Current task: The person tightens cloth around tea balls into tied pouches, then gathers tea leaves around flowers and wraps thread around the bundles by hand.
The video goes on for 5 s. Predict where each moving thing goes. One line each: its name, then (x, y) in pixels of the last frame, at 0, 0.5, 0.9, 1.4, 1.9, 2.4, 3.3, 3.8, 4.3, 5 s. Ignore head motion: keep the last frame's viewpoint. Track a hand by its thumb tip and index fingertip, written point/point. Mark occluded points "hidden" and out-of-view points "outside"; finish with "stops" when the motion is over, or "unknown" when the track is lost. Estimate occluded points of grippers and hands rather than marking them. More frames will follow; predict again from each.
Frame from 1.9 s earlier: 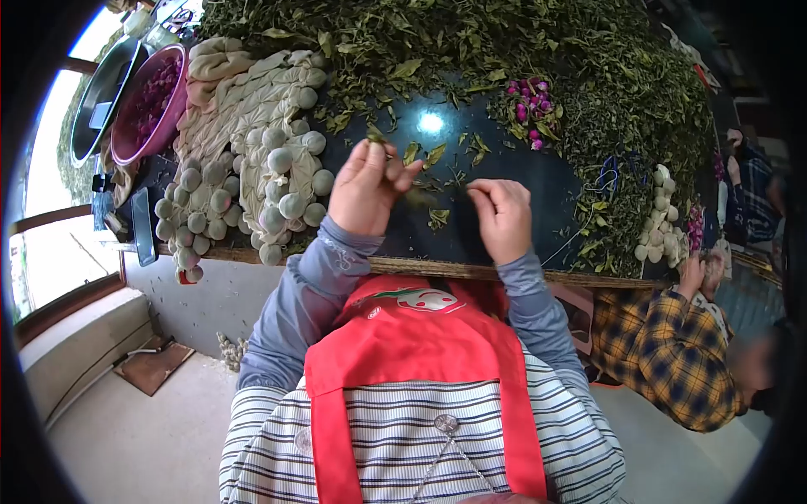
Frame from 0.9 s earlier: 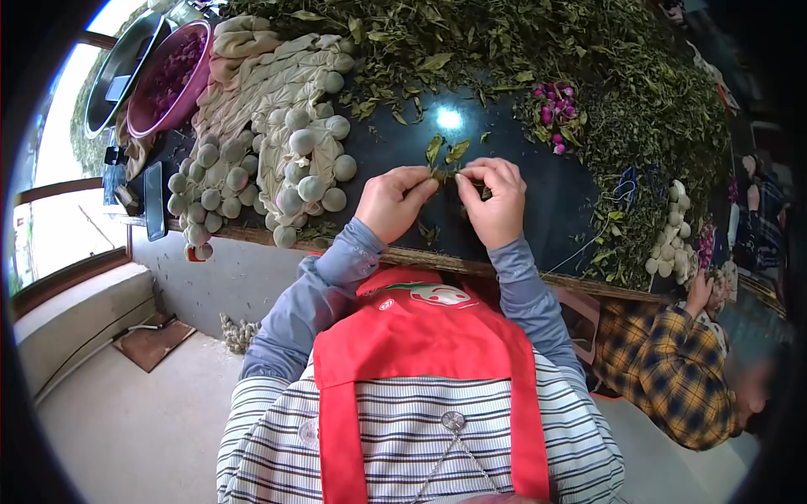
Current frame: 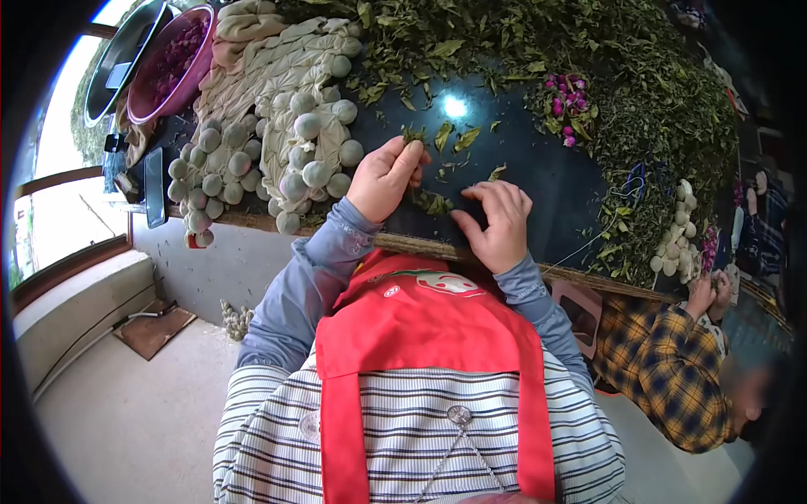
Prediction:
bundle of green tea leaves: (412, 141) (437, 154) (448, 156) (418, 162) (395, 142) (397, 146) (401, 153) (383, 139) (458, 188) (442, 159)
left hand: (414, 150)/(424, 168) (441, 170)/(443, 186) (449, 170)/(452, 174) (419, 177)/(410, 179) (404, 157)/(406, 164) (319, 418)/(369, 418) (409, 159)/(421, 164) (387, 139)/(402, 145) (451, 198)/(450, 210) (437, 172)/(441, 180)
right hand: (457, 211)/(467, 202) (459, 178)/(464, 164) (466, 159)/(470, 148) (434, 42)/(447, 8) (511, 43)/(503, 33) (517, 175)/(499, 150) (459, 129)/(465, 129) (432, 109)/(436, 106) (463, 202)/(476, 196) (468, 171)/(466, 155)

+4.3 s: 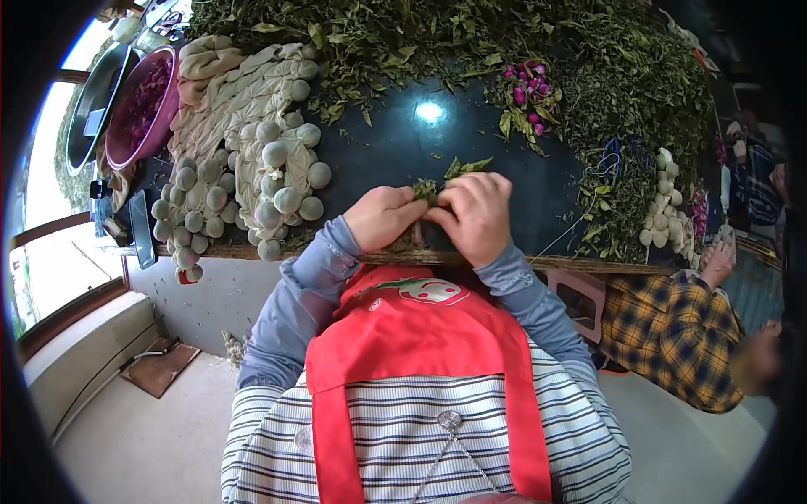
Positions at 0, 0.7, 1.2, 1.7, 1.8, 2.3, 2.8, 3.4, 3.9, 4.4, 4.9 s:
bundle of green tea leaves: (426, 193) (407, 166) (366, 153) (382, 168) (382, 167) (351, 174) (366, 169) (355, 163) (371, 158) (400, 163) (402, 179)
left hand: (420, 204)/(421, 216) (405, 180)/(411, 187) (364, 154)/(373, 147) (380, 174)/(385, 170) (383, 174)/(388, 173) (352, 178)/(365, 180) (372, 171)/(379, 174) (363, 169)/(373, 169) (381, 158)/(394, 159) (406, 169)/(417, 181) (398, 175)/(403, 189)
right hand: (432, 206)/(444, 199) (435, 175)/(430, 159) (411, 147)/(406, 127) (461, 31)/(460, 22) (447, 105)/(442, 97) (448, 136)/(452, 133) (392, 157)/(395, 148) (437, 141)/(432, 131) (383, 176)/(381, 161) (453, 173)/(458, 171) (421, 175)/(426, 164)

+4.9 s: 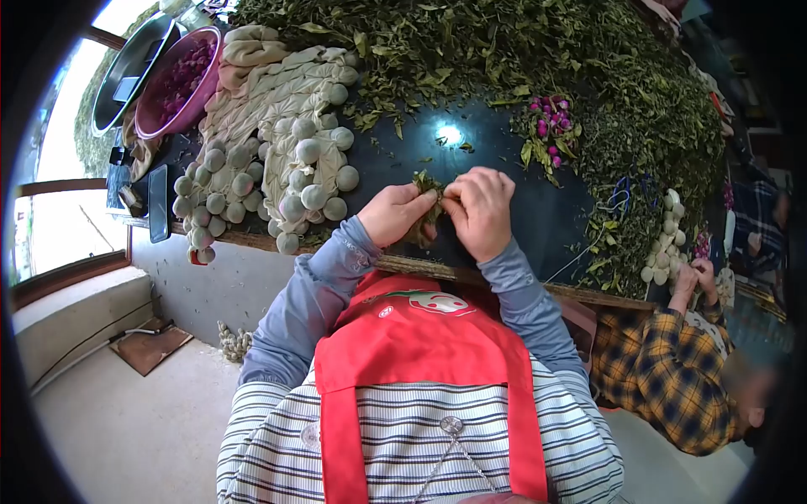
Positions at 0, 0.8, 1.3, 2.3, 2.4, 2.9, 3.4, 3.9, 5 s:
bundle of green tea leaves: (426, 193) (402, 185) (404, 181) (398, 182) (402, 183) (410, 169) (450, 186) (410, 173) (426, 199)
left hand: (424, 188)/(427, 202) (403, 191)/(407, 185) (403, 193)/(408, 188) (406, 189)/(419, 195) (408, 181)/(422, 187) (414, 164)/(428, 163) (453, 187)/(464, 190) (409, 177)/(421, 183) (436, 207)/(442, 221)
right hand: (445, 192)/(450, 182) (432, 100)/(444, 75) (468, 143)/(469, 136) (460, 142)/(470, 135) (451, 148)/(460, 138) (428, 187)/(427, 174) (477, 208)/(480, 201) (430, 179)/(436, 171) (486, 182)/(492, 180)

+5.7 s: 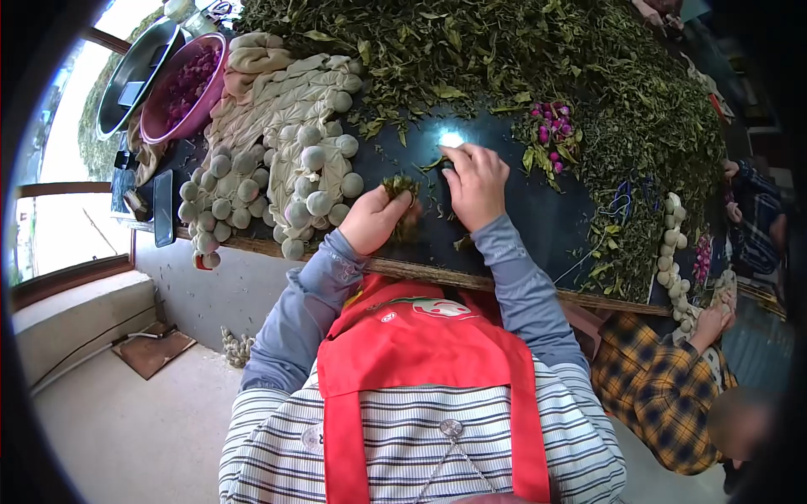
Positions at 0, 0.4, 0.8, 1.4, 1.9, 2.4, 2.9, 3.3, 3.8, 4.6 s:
bundle of green tea leaves: (401, 194) (419, 190) (403, 179) (408, 187) (423, 184) (435, 192) (469, 188) (456, 189) (461, 256) (462, 190)
small magenta flower: (557, 166) (557, 166) (557, 166) (557, 166) (557, 166) (559, 170) (481, 202) hidden hidden hidden
left hand: (408, 197)/(415, 206) (423, 197)/(435, 204) (411, 177)/(429, 178) (419, 194)/(427, 200) (431, 191)/(440, 203) (445, 193)/(442, 206) (492, 218)/(495, 199) (461, 201)/(473, 194) (448, 240)/(480, 207) (477, 198)/(483, 194)
right hand: (443, 170)/(449, 167) (441, 197)/(443, 182) (420, 202)/(425, 184) (485, 180)/(488, 182) (447, 233)/(447, 223) (563, 171)/(566, 174) (488, 209)/(491, 204) (478, 211)/(482, 195) (458, 265)/(455, 235) (489, 200)/(497, 188)

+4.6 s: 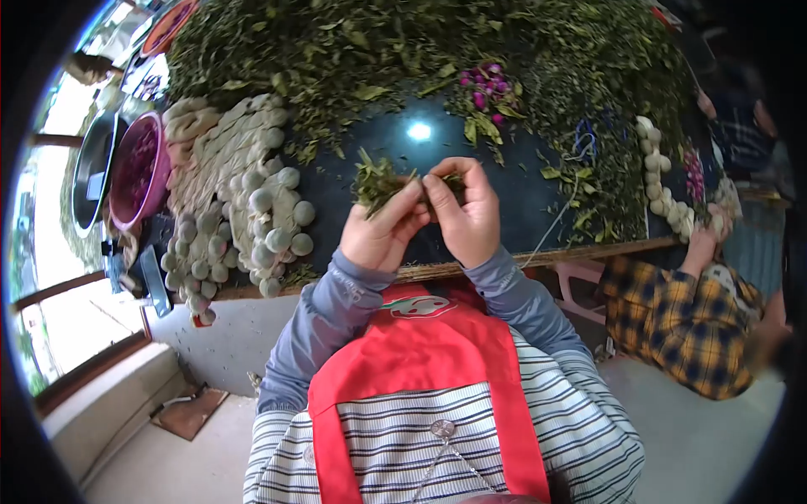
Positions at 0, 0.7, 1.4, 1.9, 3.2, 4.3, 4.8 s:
bundle of green tea leaves: (393, 188) (367, 200) (372, 202) (373, 204) (341, 153) (362, 197) (354, 199)
white thread: (552, 227) (557, 219) (555, 221) (564, 210) (488, 213) (433, 233) (429, 229)
left hand: (411, 191)/(417, 184) (375, 205)/(373, 197) (384, 215)/(379, 206) (387, 216)/(380, 208) (362, 173)/(357, 159) (372, 198)/(365, 188) (367, 200)/(360, 188)
right hand: (423, 188)/(429, 174) (585, 165)/(586, 163) (584, 167)/(585, 166) (646, 131)/(641, 125) (386, 206)/(381, 202) (397, 179)/(392, 175) (401, 188)/(399, 178)

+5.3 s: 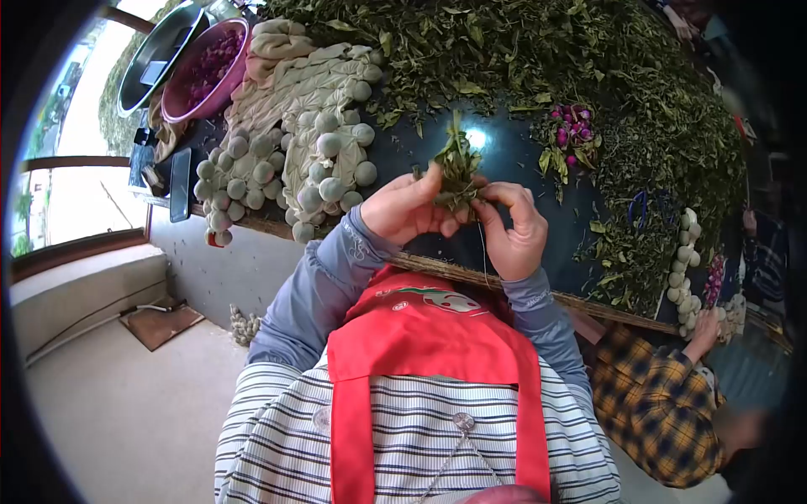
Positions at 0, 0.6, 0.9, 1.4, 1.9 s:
bundle of green tea leaves: (458, 174) (451, 184) (458, 190) (445, 184) (418, 194)
white thread: (483, 246) (494, 274) (497, 249) (500, 242) (487, 241)
left hand: (438, 176)/(474, 184) (443, 204)/(454, 189) (453, 208)/(469, 186) (431, 206)/(459, 170) (407, 218)/(425, 179)
right hand: (480, 204)/(484, 183) (472, 198)/(479, 162) (481, 178)/(492, 152) (608, 188)/(618, 177) (544, 195)/(555, 181)

